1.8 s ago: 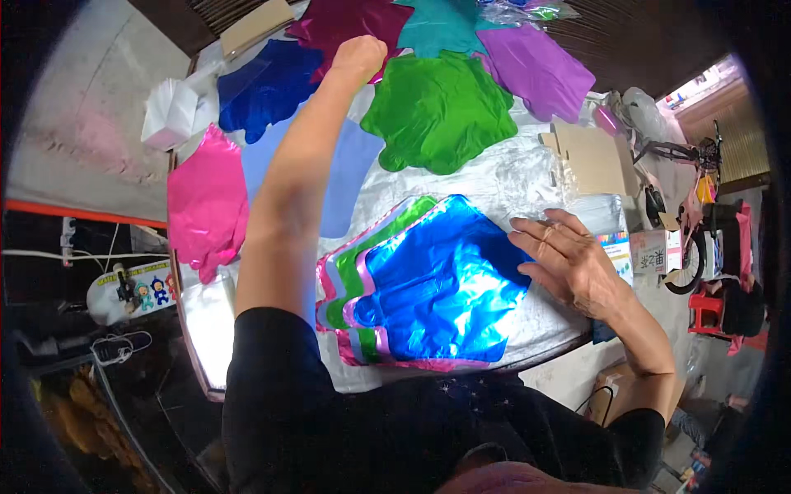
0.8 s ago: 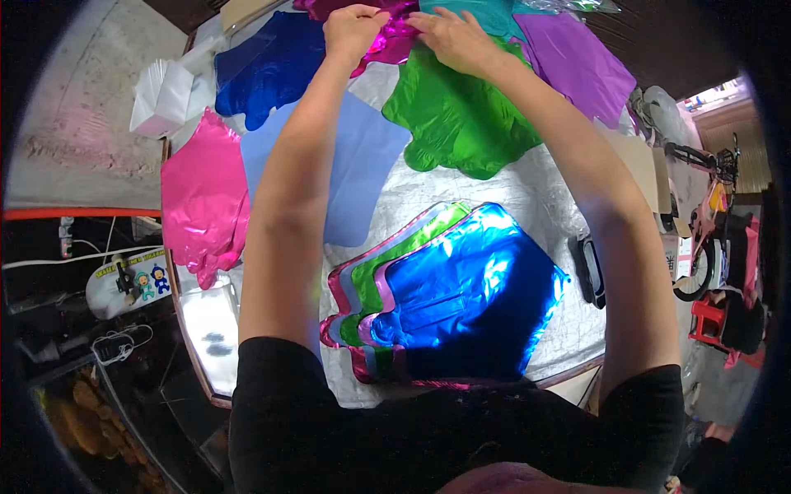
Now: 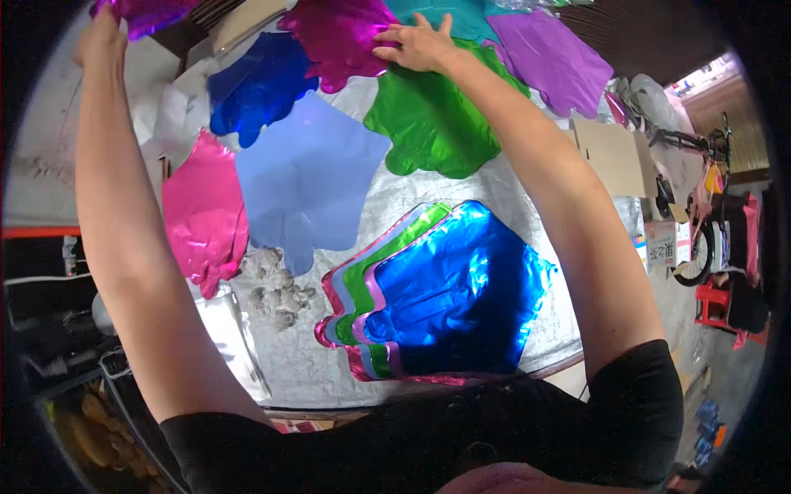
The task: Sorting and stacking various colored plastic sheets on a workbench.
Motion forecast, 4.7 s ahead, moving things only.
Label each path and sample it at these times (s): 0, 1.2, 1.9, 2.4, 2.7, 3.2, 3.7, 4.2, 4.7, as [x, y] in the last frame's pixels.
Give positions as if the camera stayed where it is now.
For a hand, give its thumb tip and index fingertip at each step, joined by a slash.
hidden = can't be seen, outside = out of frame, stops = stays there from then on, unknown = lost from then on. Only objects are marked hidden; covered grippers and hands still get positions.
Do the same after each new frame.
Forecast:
magenta foil sheet: [146, 10] [488, 321] [488, 287] [486, 291] [486, 291] [486, 291] [486, 291] [459, 284] [445, 290]
stack of blue, green and pink foil sheets: [442, 294] [442, 294] [442, 294] [442, 294] [442, 294] [401, 273] [406, 261] [380, 253] [387, 223]
left hand: [124, 9]/[119, 14] [385, 310]/[393, 304] [336, 314]/[321, 294] [330, 313]/[317, 295] [322, 292]/[321, 283] [325, 288]/[327, 281] [362, 288]/[340, 289] [348, 286]/[330, 271] [332, 286]/[326, 267]
right hand: [387, 54]/[390, 37] [563, 277]/[555, 271] [547, 278]/[545, 264] [585, 309]/[593, 282] [581, 291]/[573, 253] [577, 279]/[564, 238] [577, 281]/[568, 241] [552, 280]/[541, 248] [542, 286]/[532, 254]

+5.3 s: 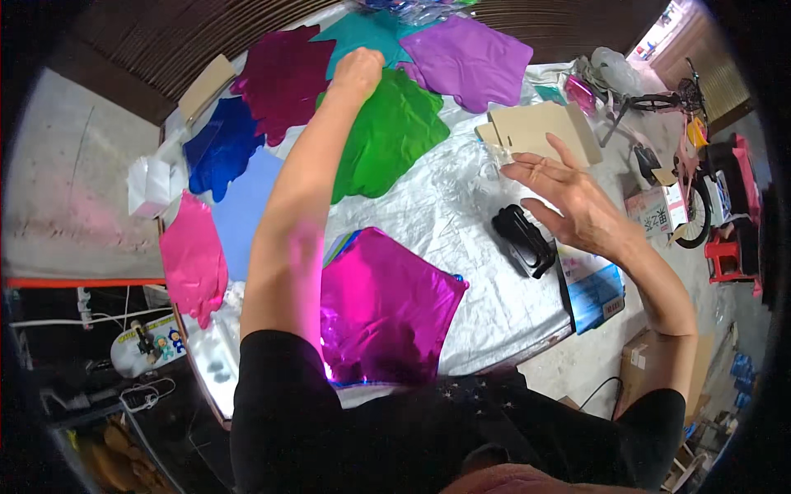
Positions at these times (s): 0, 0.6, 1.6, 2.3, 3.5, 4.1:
teal foil sheet: [368, 37] [370, 41] [185, 76] [414, 318] [361, 357] [360, 334]
stack of blue, green and pink foil sheets: [339, 245] [339, 245] [339, 245] [339, 245] [309, 245] hidden
left hand: [372, 62]/[373, 65] [367, 58]/[354, 59] [165, 59]/[166, 59] [382, 342]/[399, 339] [312, 347]/[287, 312] [312, 343]/[288, 310]
right hand: [531, 204]/[506, 174] [428, 73]/[408, 59] [379, 68]/[381, 46] [468, 253]/[464, 257] [474, 305]/[474, 275] [458, 273]/[438, 228]

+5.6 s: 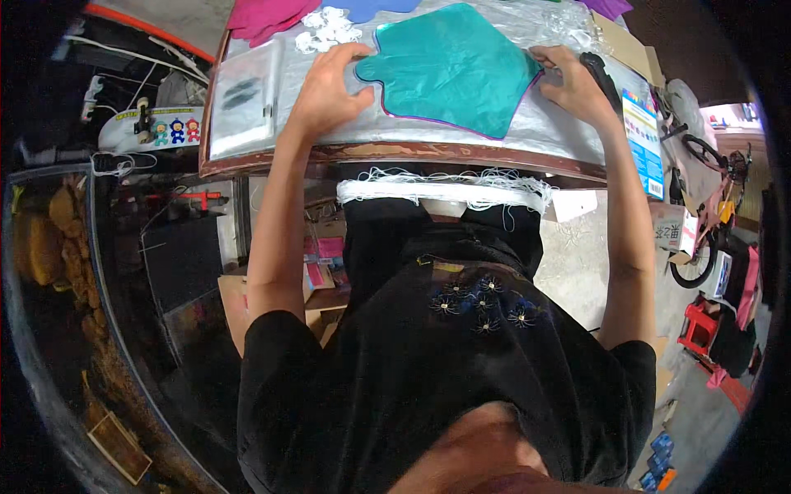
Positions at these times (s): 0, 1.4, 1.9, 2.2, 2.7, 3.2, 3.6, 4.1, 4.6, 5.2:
left hand: [368, 86]/[368, 53] [376, 70]/[355, 56] [381, 77]/[348, 81] [386, 65]/[357, 66] [384, 71]/[389, 41] [386, 75]/[390, 44] [399, 111]/[398, 76] [402, 110]/[398, 80] [403, 110]/[398, 75] [404, 109]/[396, 72]
right hand: [547, 81]/[533, 49] [528, 80]/[529, 56] [527, 77]/[530, 55] [544, 81]/[539, 52] [546, 81]/[537, 52] [536, 54]/[526, 37] [554, 79]/[541, 50] [540, 54]/[536, 40] [529, 37]/[524, 37] [551, 71]/[543, 51]

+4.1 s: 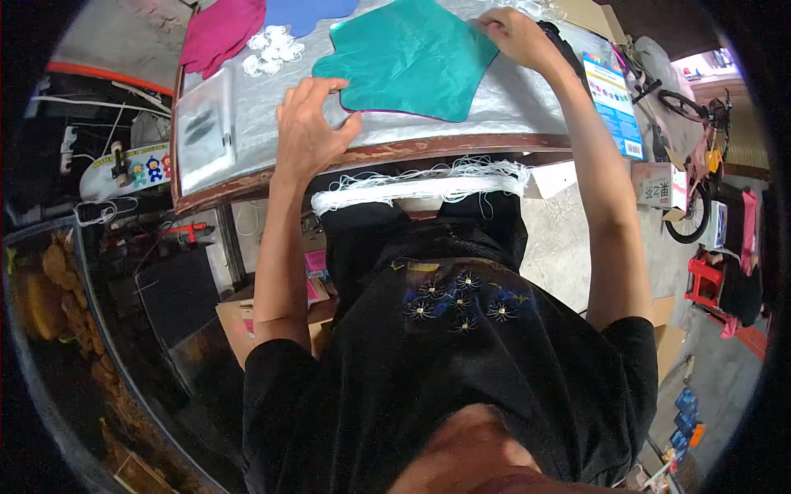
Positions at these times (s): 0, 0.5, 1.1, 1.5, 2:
right hand: [490, 32]/[484, 19] [474, 16]/[471, 17] [504, 47]/[492, 29] [507, 47]/[496, 33] [504, 42]/[497, 34]

